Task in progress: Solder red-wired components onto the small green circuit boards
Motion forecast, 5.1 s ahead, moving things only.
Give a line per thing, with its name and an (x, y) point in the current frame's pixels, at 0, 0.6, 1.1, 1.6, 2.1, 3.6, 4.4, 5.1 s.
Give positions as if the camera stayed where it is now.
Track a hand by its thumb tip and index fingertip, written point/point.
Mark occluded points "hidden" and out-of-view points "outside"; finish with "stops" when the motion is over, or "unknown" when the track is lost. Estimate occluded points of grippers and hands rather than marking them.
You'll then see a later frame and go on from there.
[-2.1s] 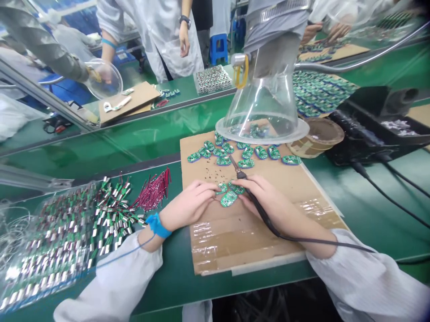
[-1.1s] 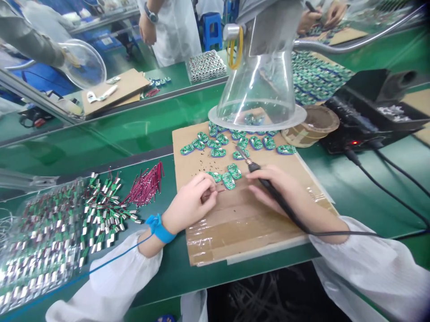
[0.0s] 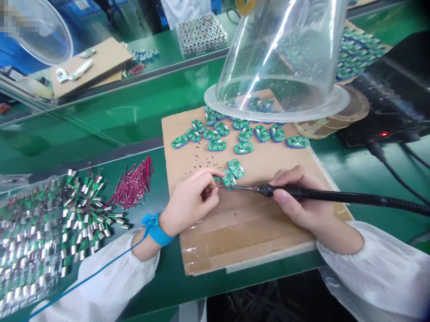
black soldering iron: (289, 191) (286, 192) (284, 192) (283, 189) (284, 189) (259, 176) (236, 186) (238, 190)
small green circuit board: (228, 180) (228, 180) (228, 180) (228, 180) (228, 180) (227, 178) (221, 176) (217, 187)
wired silver and green component: hidden hidden hidden hidden hidden hidden (104, 225) (64, 205)
left hand: (213, 191)/(212, 195) (212, 191)/(212, 195) (212, 191)/(211, 195) (212, 191)/(211, 195) (211, 190)/(211, 194) (206, 172)/(215, 168) (107, 225)/(110, 217) (66, 206)/(64, 205)
right hand: (273, 192)/(276, 188) (269, 193)/(273, 189) (268, 194)/(273, 189) (268, 190)/(271, 187) (268, 188)/(271, 187) (248, 176)/(237, 171) (231, 192)/(215, 185) (233, 196)/(216, 188)

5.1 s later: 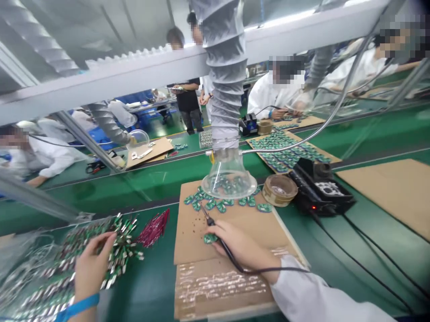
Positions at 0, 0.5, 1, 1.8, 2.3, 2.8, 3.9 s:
black soldering iron: (220, 239) (225, 233) (229, 229) (227, 230) (233, 231) (253, 226) (248, 227)
wired silver and green component: (113, 235) (182, 235) (202, 229) (202, 236) (201, 232) (202, 236) (204, 238)
left hand: (115, 235)/(111, 236) (188, 219)/(190, 225) (209, 232)/(209, 232) (214, 233)/(211, 235) (208, 231)/(208, 236) (211, 235)/(209, 237) (211, 236)/(210, 239)
right hand: (217, 243)/(205, 234) (214, 239)/(208, 226) (216, 233)/(215, 226) (216, 230)/(218, 235) (223, 231)/(220, 232) (243, 221)/(249, 229) (240, 222)/(247, 230)

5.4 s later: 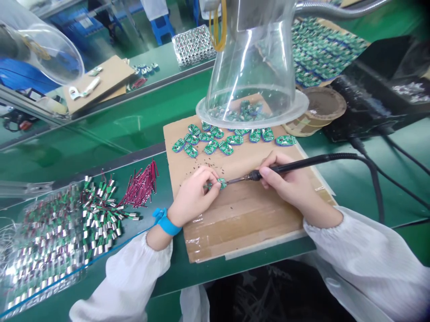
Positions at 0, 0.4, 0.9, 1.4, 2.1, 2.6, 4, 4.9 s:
black soldering iron: (273, 171) (273, 171) (275, 168) (273, 169) (279, 165) (281, 163) (264, 172) (243, 185)
left hand: (217, 183)/(215, 188) (218, 183)/(215, 187) (218, 183)/(215, 189) (220, 185)/(216, 188) (220, 185)/(216, 188) (217, 190)/(215, 190) (132, 176)/(135, 177) (138, 172)/(147, 175)
right hand: (259, 167)/(264, 174) (259, 169)/(264, 175) (264, 163)/(269, 172) (259, 166)/(263, 173) (267, 160)/(271, 168) (269, 157)/(273, 167) (248, 173)/(243, 168) (231, 190)/(223, 181)

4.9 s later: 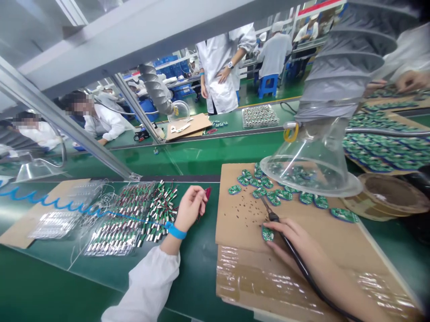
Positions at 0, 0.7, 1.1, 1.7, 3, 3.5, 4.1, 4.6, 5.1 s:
black soldering iron: (288, 241) (296, 239) (293, 243) (294, 243) (293, 246) (293, 245) (295, 246) (295, 247) (304, 248)
small green circuit board: (267, 233) (270, 227) (269, 225) (269, 224) (268, 224) (268, 224) (269, 225) stops
short red wire: (204, 194) (261, 229) hidden hidden hidden hidden hidden hidden (261, 234)
left hand: (203, 191)/(205, 195) (271, 233)/(266, 237) (274, 239)/(270, 242) (272, 237)/(271, 238) (270, 240)/(269, 240) (270, 240)/(271, 240) (270, 238)/(270, 238) (275, 241)/(274, 241) (273, 241)/(271, 235)
right hand: (273, 241)/(266, 228) (277, 232)/(274, 223) (277, 235)/(274, 238) (277, 235)/(276, 238) (276, 238)/(273, 240) (277, 238)/(275, 241) (277, 238)/(276, 241) (278, 239)/(277, 243) (285, 237)/(278, 237)

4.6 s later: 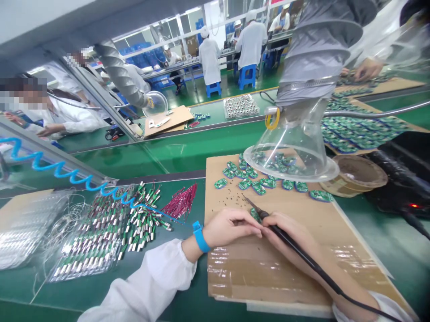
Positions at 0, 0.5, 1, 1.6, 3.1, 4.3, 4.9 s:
black soldering iron: (281, 233) (289, 234) (287, 234) (290, 236) (321, 222) (310, 235) (309, 235)
left hand: (262, 232)/(262, 231) (260, 231)/(258, 224) (260, 233)/(259, 234) (258, 232)/(258, 231) (246, 218)/(247, 220) (247, 221)/(243, 226) (246, 221)/(242, 226)
right hand: (265, 228)/(264, 232) (271, 225)/(265, 226) (266, 232)/(265, 230) (266, 233)/(266, 235) (304, 217)/(306, 211) (293, 229)/(294, 228) (292, 230)/(295, 229)

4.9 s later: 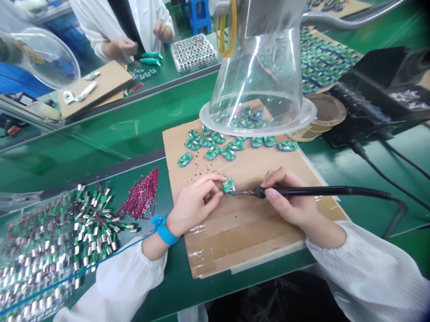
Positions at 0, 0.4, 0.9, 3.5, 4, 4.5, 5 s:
black soldering iron: (281, 191) (281, 192) (283, 191) hidden (293, 187) (256, 194) (241, 202)
small green circuit board: (228, 186) (229, 186) (229, 187) (227, 182) (227, 182) (226, 180) (221, 192)
short red wire: (224, 193) (224, 193) (223, 193) (215, 194) (215, 194) (215, 194) hidden

